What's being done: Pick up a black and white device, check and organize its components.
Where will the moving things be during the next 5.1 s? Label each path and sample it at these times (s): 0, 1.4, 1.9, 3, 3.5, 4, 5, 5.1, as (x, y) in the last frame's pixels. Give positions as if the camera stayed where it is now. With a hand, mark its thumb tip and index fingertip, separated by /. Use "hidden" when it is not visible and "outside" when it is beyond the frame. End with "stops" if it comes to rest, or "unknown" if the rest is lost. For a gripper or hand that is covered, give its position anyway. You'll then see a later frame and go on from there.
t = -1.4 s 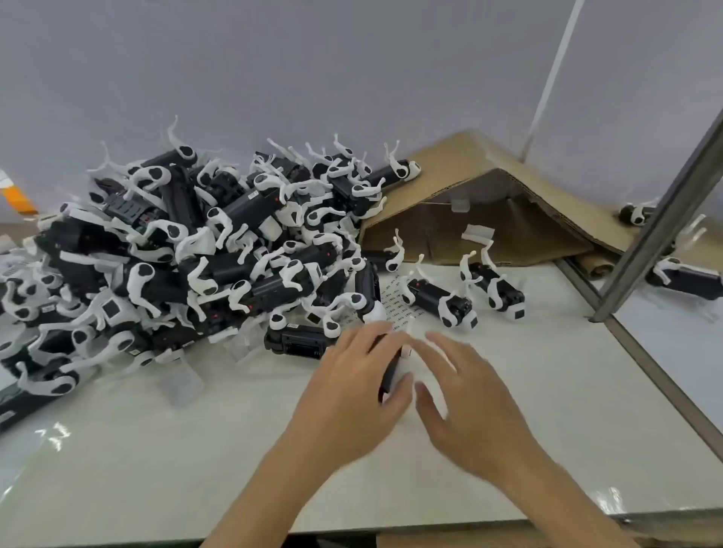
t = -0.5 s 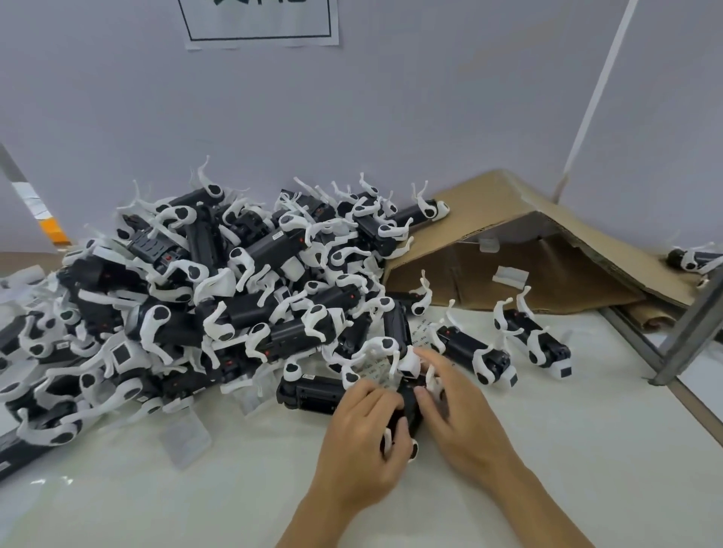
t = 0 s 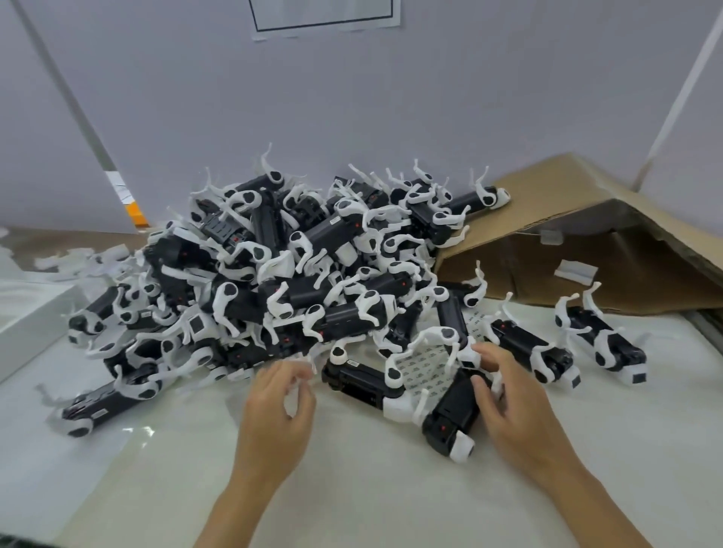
black and white robot dog device: (454, 411) (463, 358) (459, 295) (477, 260) (488, 276) (462, 272) stops
left hand: (303, 381)/(313, 376) (457, 361)/(471, 343) (456, 293)/(462, 276) (455, 249)/(480, 232) (469, 271)/(473, 270) (471, 265)/(459, 262) (466, 277)/(456, 264) (474, 288)/(465, 274)
right hand: (470, 378)/(462, 347) (487, 363)/(478, 350) (484, 299)/(472, 283) (489, 267)/(462, 258) (507, 280)/(466, 276) (502, 288)/(473, 278) (449, 316)/(482, 260) (457, 299)/(496, 252)

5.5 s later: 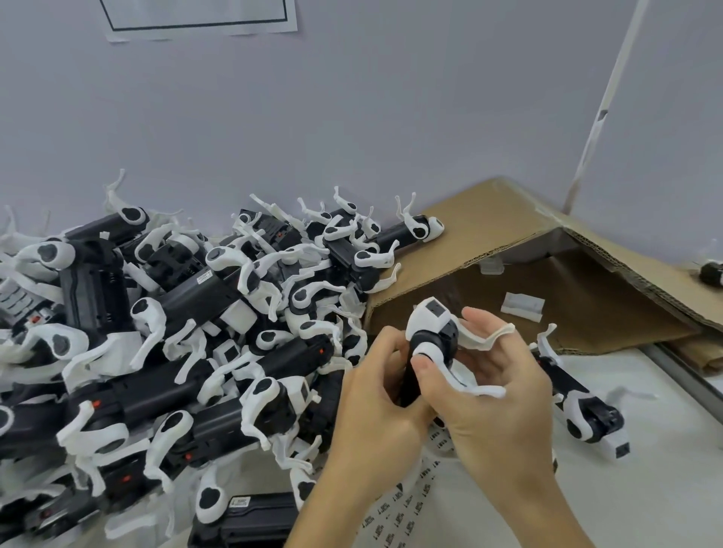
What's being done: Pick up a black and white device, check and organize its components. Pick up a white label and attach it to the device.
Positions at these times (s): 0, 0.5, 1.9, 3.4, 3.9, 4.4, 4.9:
black and white robot dog device: (427, 356) (394, 354) (389, 344) (423, 340) (386, 332) (346, 300) (316, 282)
left hand: (437, 382)/(416, 377) (406, 340)/(384, 332) (395, 338)/(395, 326) (413, 331)/(441, 340) (370, 326)/(395, 323) (327, 300)/(354, 296) (293, 275)/(327, 272)
right hand: (405, 368)/(452, 317) (446, 356)/(454, 293) (405, 390)/(409, 364) (427, 360)/(405, 327) (478, 347)/(455, 341) (373, 451)/(353, 460) (375, 379)/(362, 372)

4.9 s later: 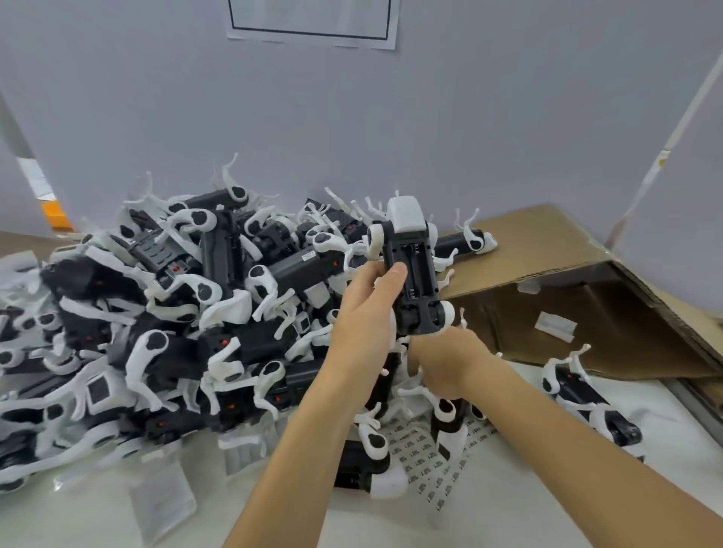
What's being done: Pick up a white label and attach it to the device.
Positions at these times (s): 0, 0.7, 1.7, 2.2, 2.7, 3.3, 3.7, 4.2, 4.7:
black and white robot dog device: (412, 273) (452, 318) (446, 320) (446, 320) (456, 314) (443, 315) (440, 318) (455, 324) (456, 325)
white label with black grid pattern: hidden (522, 331) (492, 318) (491, 318) (492, 317) (457, 317) (442, 320) (454, 332) (457, 330)
left hand: (400, 265)/(419, 268) (444, 310)/(456, 304) (445, 312)/(456, 316) (438, 309)/(454, 313) (452, 322)/(455, 314) (430, 307)/(457, 297) (440, 308)/(461, 297) (451, 307)/(479, 318) (454, 307)/(478, 310)
right hand: (425, 365)/(411, 358) (537, 333)/(530, 320) (486, 317)/(483, 305) (485, 323)/(480, 297) (491, 332)/(496, 294) (449, 332)/(471, 289) (461, 321)/(451, 300) (469, 307)/(433, 318) (468, 311)/(433, 315)

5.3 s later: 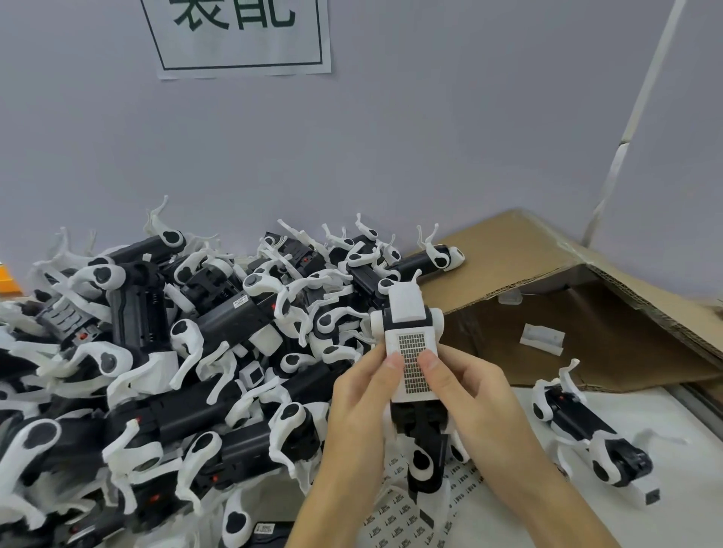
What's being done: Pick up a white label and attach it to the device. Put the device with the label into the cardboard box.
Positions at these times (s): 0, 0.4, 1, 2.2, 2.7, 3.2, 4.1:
black and white robot dog device: (412, 357) (409, 369) (478, 354) (569, 203) hidden hidden hidden
black and white robot dog device: (245, 450) (245, 450) (245, 450) (245, 450) (245, 450) (245, 450) (306, 412)
left hand: (410, 351)/(429, 339) (402, 346)/(429, 345) (395, 360)/(404, 343) (353, 361)/(370, 329) (367, 373)/(399, 375) (403, 381)/(427, 395) (289, 419)/(290, 363)
right hand: (425, 357)/(393, 342) (422, 349)/(388, 359) (490, 354)/(464, 325) (570, 203)/(564, 204) (413, 379)/(389, 385) (417, 417)/(404, 429) (370, 409)/(347, 391)

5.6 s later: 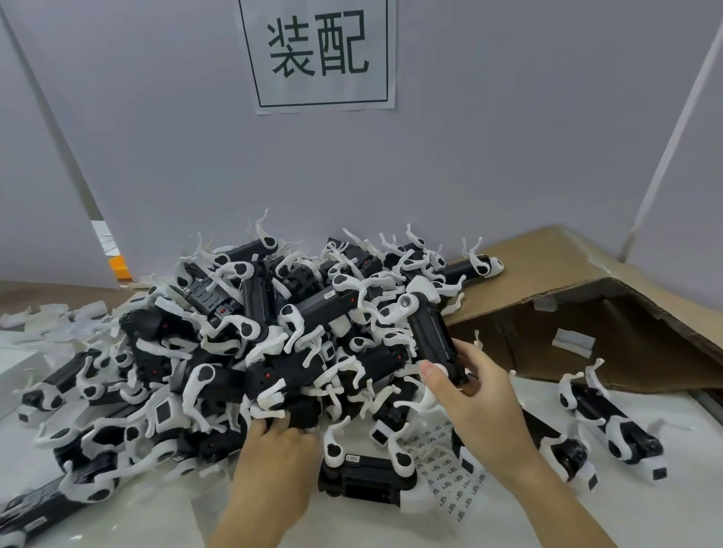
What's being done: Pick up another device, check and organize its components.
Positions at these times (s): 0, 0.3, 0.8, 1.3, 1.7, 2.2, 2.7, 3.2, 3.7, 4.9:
black and white robot dog device: (434, 337) (438, 337) (457, 339) (453, 351) (458, 352) (456, 312) (463, 314) (448, 329) (478, 341) (448, 323)
left hand: (291, 453)/(309, 438) (313, 422)/(309, 432) (386, 360)/(402, 344) (456, 334)/(462, 346) (469, 343)/(468, 354) (466, 305)/(468, 311) (467, 306)/(474, 314) (458, 328)/(461, 333) (489, 366)/(497, 350) (450, 329)/(441, 321)
right hand: (421, 363)/(423, 346) (425, 363)/(428, 346) (436, 366)/(445, 350) (432, 389)/(460, 344) (432, 392)/(449, 354) (435, 352)/(446, 332) (441, 349)/(457, 320) (433, 366)/(445, 328) (447, 340)/(466, 313) (459, 349)/(469, 321)

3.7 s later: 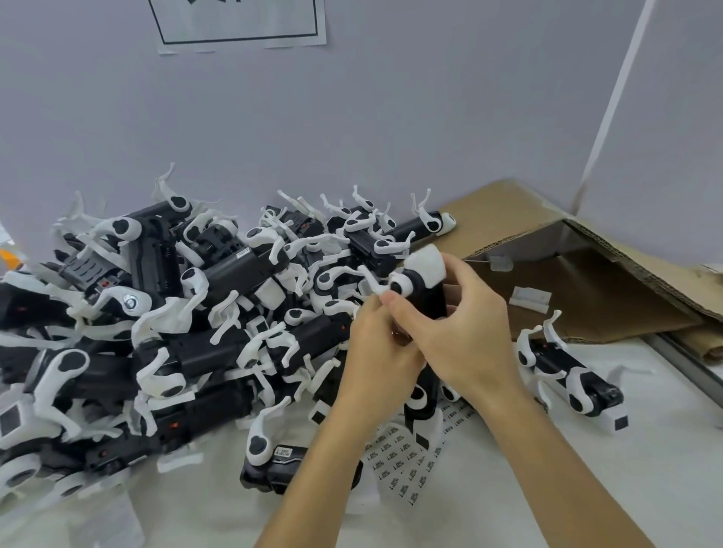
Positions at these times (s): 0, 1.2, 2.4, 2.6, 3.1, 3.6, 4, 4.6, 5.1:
black and white robot dog device: (424, 294) (389, 277) (353, 299) (354, 299) (346, 298) (339, 298) (337, 295) (337, 293) (354, 295)
left hand: (439, 323)/(446, 304) (392, 284)/(383, 277) (318, 275)/(382, 285) (316, 277)/(383, 286) (309, 276)/(373, 289) (301, 275)/(368, 286) (302, 274)/(364, 285) (299, 276)/(367, 289) (337, 267)/(365, 279)
right hand: (386, 296)/(408, 262) (403, 307)/(413, 273) (364, 318)/(365, 311) (367, 327)/(364, 314) (358, 317)/(354, 311) (354, 327)/(345, 310) (351, 323)/(344, 310) (355, 341)/(335, 314) (402, 324)/(381, 292)

